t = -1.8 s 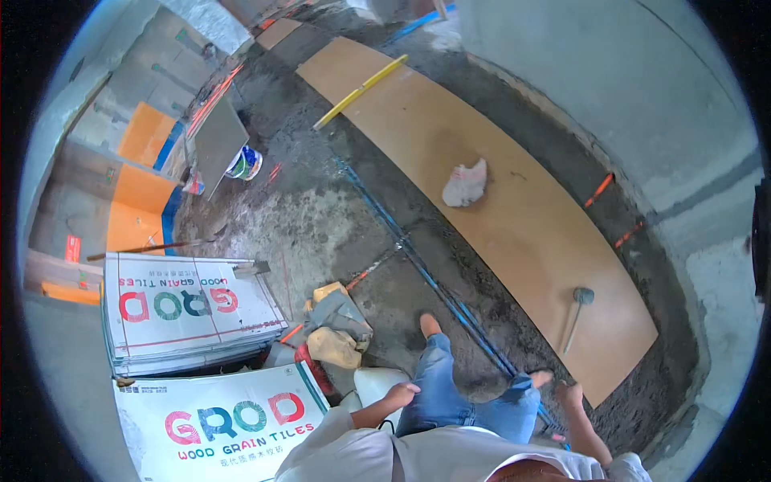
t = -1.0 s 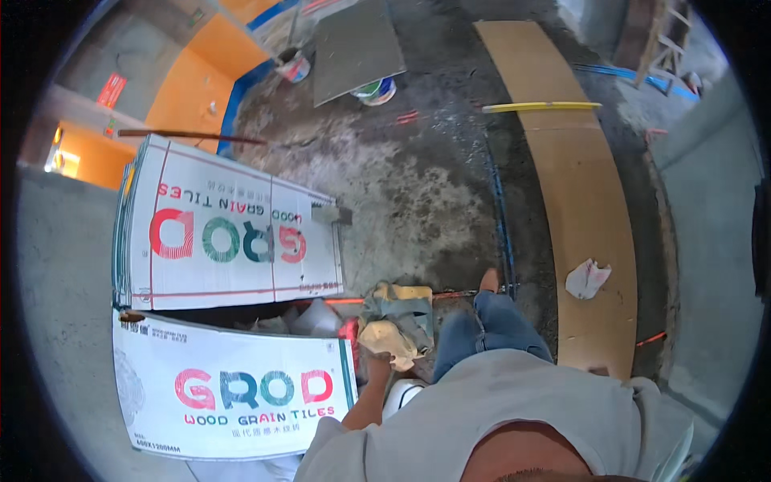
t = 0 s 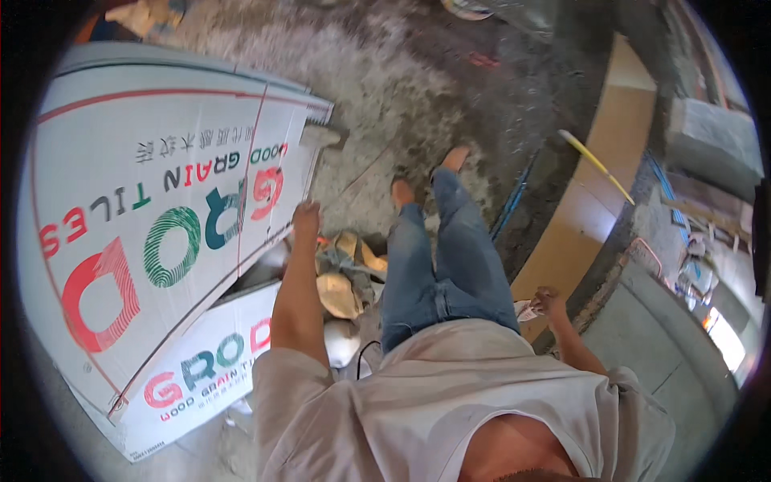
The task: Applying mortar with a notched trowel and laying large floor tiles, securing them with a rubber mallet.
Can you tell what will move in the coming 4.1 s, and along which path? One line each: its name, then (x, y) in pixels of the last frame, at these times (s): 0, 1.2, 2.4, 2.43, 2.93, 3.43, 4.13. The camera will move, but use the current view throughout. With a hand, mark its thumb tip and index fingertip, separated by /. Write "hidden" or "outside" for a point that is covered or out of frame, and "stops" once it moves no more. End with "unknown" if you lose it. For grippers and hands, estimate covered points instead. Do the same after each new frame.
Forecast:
notched steel trowel with pale handle: (320, 137) (546, 119) (425, 11) (423, 12) outside outside (486, 26)
left hand: (324, 207)/(320, 202) (530, 119)/(530, 121) (536, 67)/(522, 67) (538, 68)/(524, 69) (546, 69)/(535, 72) (562, 72)/(556, 78) (587, 60)/(582, 64)
right hand: (541, 292)/(538, 296) (535, 110)/(531, 117) outside outside outside outside (506, 11)/(505, 15)

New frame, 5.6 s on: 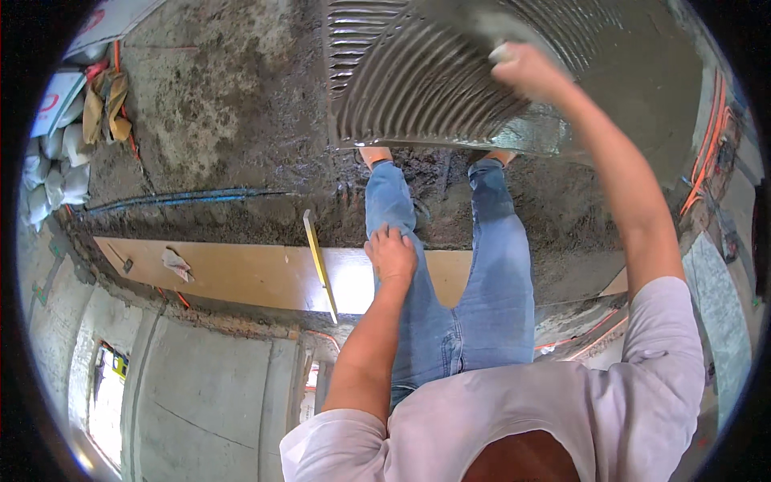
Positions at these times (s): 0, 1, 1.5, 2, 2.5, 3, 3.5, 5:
notched steel trowel with pale handle: (504, 39) (622, 60) outside (639, 50) (636, 26) (650, 28) (675, 56) (678, 83)
left hand: (406, 240)/(396, 231) (498, 219)/(488, 210) (506, 202)/(495, 192) (515, 203)/(503, 194) (525, 205)/(514, 197) (525, 201)/(513, 195) (523, 199)/(510, 193) (522, 195)/(508, 186)
right hand: (495, 73)/(492, 66) (593, 55)/(595, 58) outside (621, 33)/(621, 38) (618, 6)/(617, 12) (638, 6)/(636, 9) (669, 33)/(665, 34) (685, 65)/(675, 62)

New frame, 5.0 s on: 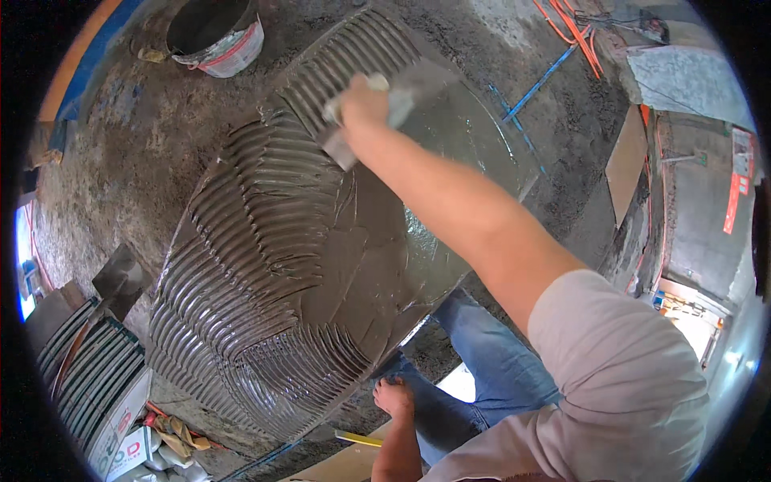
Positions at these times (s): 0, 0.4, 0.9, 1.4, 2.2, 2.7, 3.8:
notched steel trowel with pale handle: (385, 106) (457, 178) (463, 211) (482, 135) (442, 38) (354, 207) (479, 164)
left hand: (398, 378)/(385, 380) (395, 379)/(387, 381) (397, 376)/(387, 378) (400, 373)/(391, 375) (418, 376)/(409, 380) (413, 375)/(404, 378) (400, 381)/(391, 384)
right hand: (356, 78)/(354, 89) (468, 197)/(462, 206) (516, 188)/(529, 196) (495, 116)/(494, 113) (449, 37)/(453, 34) (375, 194)/(370, 184) (500, 164)/(502, 157)

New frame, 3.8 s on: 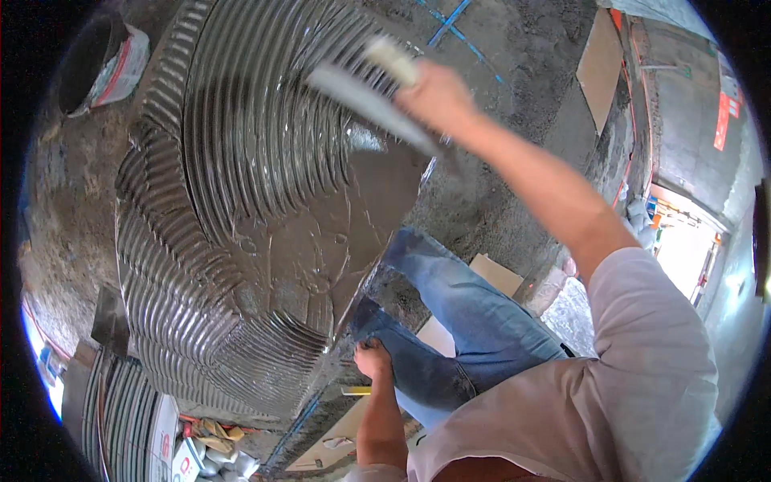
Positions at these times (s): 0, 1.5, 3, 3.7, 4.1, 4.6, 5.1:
notched steel trowel with pale handle: (379, 99) (294, 236) (185, 181) (126, 193) (173, 227) (269, 177) (264, 359)
left hand: (373, 342)/(366, 346) (374, 346)/(370, 347) (383, 336)/(378, 338) (388, 332)/(385, 334) (387, 330)/(383, 331) (385, 340)/(382, 341) (384, 347)/(381, 346)
right hand: (405, 92)/(411, 81) (297, 244)/(306, 245) (183, 168)/(168, 152) (115, 182)/(108, 176) (159, 212)/(150, 212) (274, 174)/(275, 153) (262, 351)/(262, 337)

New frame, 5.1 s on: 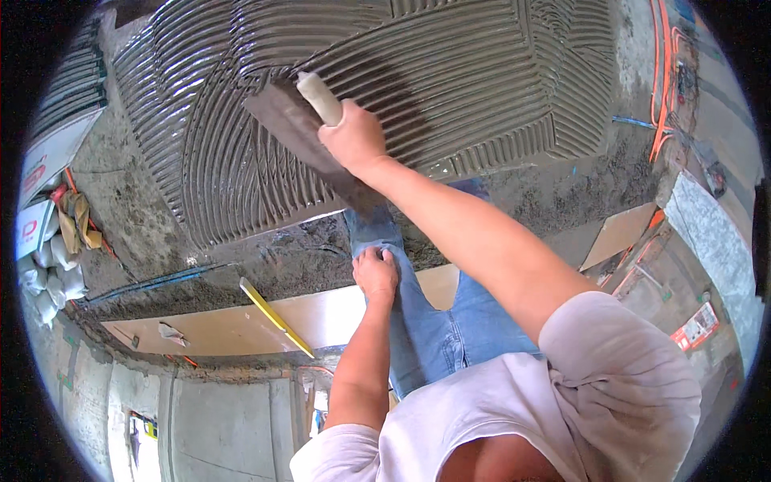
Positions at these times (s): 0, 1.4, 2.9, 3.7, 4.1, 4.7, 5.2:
notched steel trowel with pale handle: (310, 135) (244, 133) (242, 108) (209, 141) (220, 96) (495, 38) (494, 45)
right hand: (328, 124)/(340, 115) (244, 130)/(257, 128) (222, 92)/(219, 74) (239, 154)/(235, 139) (233, 134)/(226, 108) (465, 51)/(471, 51) (543, 47)/(533, 47)

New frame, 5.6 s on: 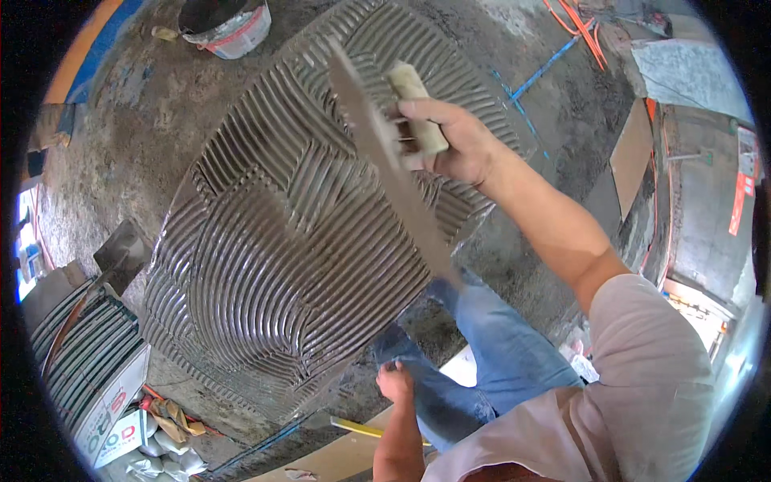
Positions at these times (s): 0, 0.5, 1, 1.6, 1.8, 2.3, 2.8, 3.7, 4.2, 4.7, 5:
notched steel trowel with pale handle: (393, 145) (427, 29) (398, 40) (243, 195) (212, 245) (188, 329) (201, 350) (205, 348) (286, 410) (254, 345) (265, 341)
right hand: (402, 106)/(392, 114) (418, 8)/(423, 2) (388, 22)/(397, 17) (224, 177)/(238, 166) (195, 233)/(204, 218) (168, 318)/(169, 305) (192, 352)/(183, 339) (196, 352)/(187, 336) (281, 404)/(268, 400) (233, 334)/(213, 336) (251, 340)/(243, 326)

